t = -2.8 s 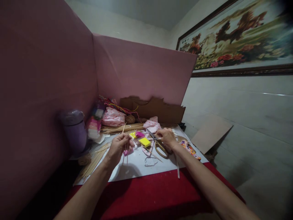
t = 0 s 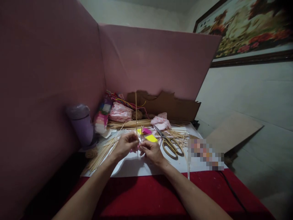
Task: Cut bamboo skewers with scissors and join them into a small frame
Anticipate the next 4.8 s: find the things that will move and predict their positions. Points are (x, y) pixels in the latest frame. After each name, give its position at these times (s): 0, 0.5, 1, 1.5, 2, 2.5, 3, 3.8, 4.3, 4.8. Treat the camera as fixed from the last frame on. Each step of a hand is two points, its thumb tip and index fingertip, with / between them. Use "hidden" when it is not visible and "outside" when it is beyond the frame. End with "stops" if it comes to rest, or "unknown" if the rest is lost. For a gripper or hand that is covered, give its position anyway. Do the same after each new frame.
left hand: (142, 141)/(138, 142) (141, 143)/(138, 144) (142, 145)/(137, 144) (141, 145)/(137, 145) (140, 145)/(137, 145) (140, 138)/(140, 138) (141, 136)/(141, 139) (141, 137)/(141, 140) (141, 137)/(140, 138) (139, 136)/(138, 138)
right hand: (139, 146)/(139, 149) (138, 148)/(138, 151) (137, 148)/(138, 151) (140, 150)/(138, 152) (137, 149)/(138, 152) (139, 151)/(138, 155) (138, 152)/(140, 155) (139, 152)/(141, 154) (148, 143)/(146, 143) (170, 143)/(168, 136)

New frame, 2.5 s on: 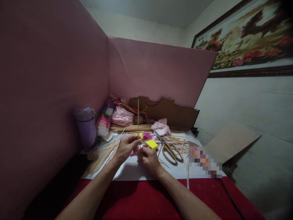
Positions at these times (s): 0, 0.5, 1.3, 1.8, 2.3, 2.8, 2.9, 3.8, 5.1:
gold-handled scissors: (166, 147) (166, 147) (166, 147) (166, 147) (165, 144) (173, 150) (172, 155) (164, 163) (161, 163)
bamboo skewer: (138, 131) (141, 131) (140, 131) (141, 131) (136, 132) (141, 133) (140, 136) (142, 154) (144, 145)
left hand: (142, 141)/(141, 142) (143, 140)/(142, 143) (143, 141)/(142, 143) (143, 141)/(142, 142) (141, 140)/(140, 141) (145, 141)/(143, 145) (145, 141)/(143, 147) (148, 152)/(146, 157) (146, 147)/(146, 149)
right hand: (140, 154)/(139, 158) (139, 155)/(141, 159) (139, 156)/(141, 158) (148, 147)/(147, 147) (170, 149)/(168, 142) (174, 155)/(172, 151) (172, 164)/(171, 155) (164, 172)/(162, 165) (154, 170)/(159, 163)

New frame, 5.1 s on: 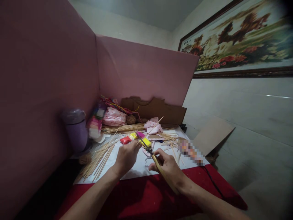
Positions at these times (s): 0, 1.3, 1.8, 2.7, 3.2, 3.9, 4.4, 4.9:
gold-handled scissors: (155, 159) (154, 160) (156, 159) (159, 147) (157, 141) stops
bamboo skewer: (139, 144) (136, 145) (140, 142) (130, 144) (135, 140) (142, 145) (143, 146) (141, 145)
left hand: (140, 145)/(140, 147) (139, 144)/(134, 150) (142, 143)/(140, 147) (134, 139)/(133, 143) (137, 138)/(138, 144) (140, 148)/(141, 150) (140, 148)/(139, 151) (142, 146)/(139, 154)
right hand: (149, 166)/(153, 160) (149, 174)/(153, 161) (150, 171)/(155, 160) (156, 151)/(158, 147) (158, 141)/(157, 140) (150, 144)/(147, 141) (148, 146)/(149, 144) (148, 142)/(148, 143)

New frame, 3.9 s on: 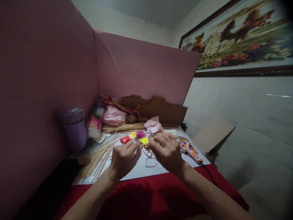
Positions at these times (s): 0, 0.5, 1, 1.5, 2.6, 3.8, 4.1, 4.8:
bamboo skewer: (142, 145) (144, 146) (141, 145) (137, 151) (143, 146) (133, 156) (125, 161) (120, 153)
left hand: (140, 149)/(141, 150) (141, 148)/(139, 151) (143, 147)/(139, 154) (141, 147)/(139, 154) (141, 147)/(139, 153) (144, 156)/(138, 161) (144, 150)/(139, 156) (120, 132)/(120, 136)
right hand: (151, 145)/(148, 141) (149, 146)/(150, 144) (149, 142)/(148, 143) (155, 138)/(147, 135) (147, 146)/(146, 144) (146, 154)/(146, 156) (160, 138)/(157, 139) (118, 159)/(121, 166)

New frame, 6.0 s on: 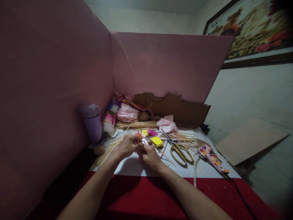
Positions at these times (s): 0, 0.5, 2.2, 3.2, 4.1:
bamboo skewer: (139, 144) (140, 145) (146, 142) (142, 142) (140, 146)
bamboo skewer: hidden hidden (127, 120) (138, 124) (139, 125)
left hand: (144, 145)/(141, 146) (144, 142)/(141, 147) (131, 130)/(128, 132) (143, 140)/(141, 139) (141, 145)/(140, 144)
right hand: (139, 151)/(137, 154) (139, 151)/(137, 155) (144, 142)/(144, 149) (141, 147)/(140, 154) (142, 153)/(139, 157)

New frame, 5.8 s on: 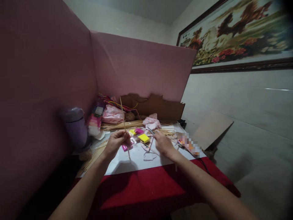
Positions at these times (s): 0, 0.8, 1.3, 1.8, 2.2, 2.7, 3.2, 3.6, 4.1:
gold-handled scissors: hidden (166, 142) (146, 158) (150, 144) (146, 142) (155, 142) (154, 153) (150, 150) (151, 150)
bamboo skewer: (125, 128) (130, 142) (131, 143) (131, 148) (124, 145) (125, 141) (128, 139) (130, 141) (131, 143)
left hand: (131, 134)/(129, 139) (134, 137)/(135, 144) (136, 139)/(136, 145) (139, 142)/(137, 149) (132, 135)/(130, 142) (130, 134)/(130, 139) (132, 136)/(132, 142) (136, 140)/(134, 145) (136, 141)/(135, 146)

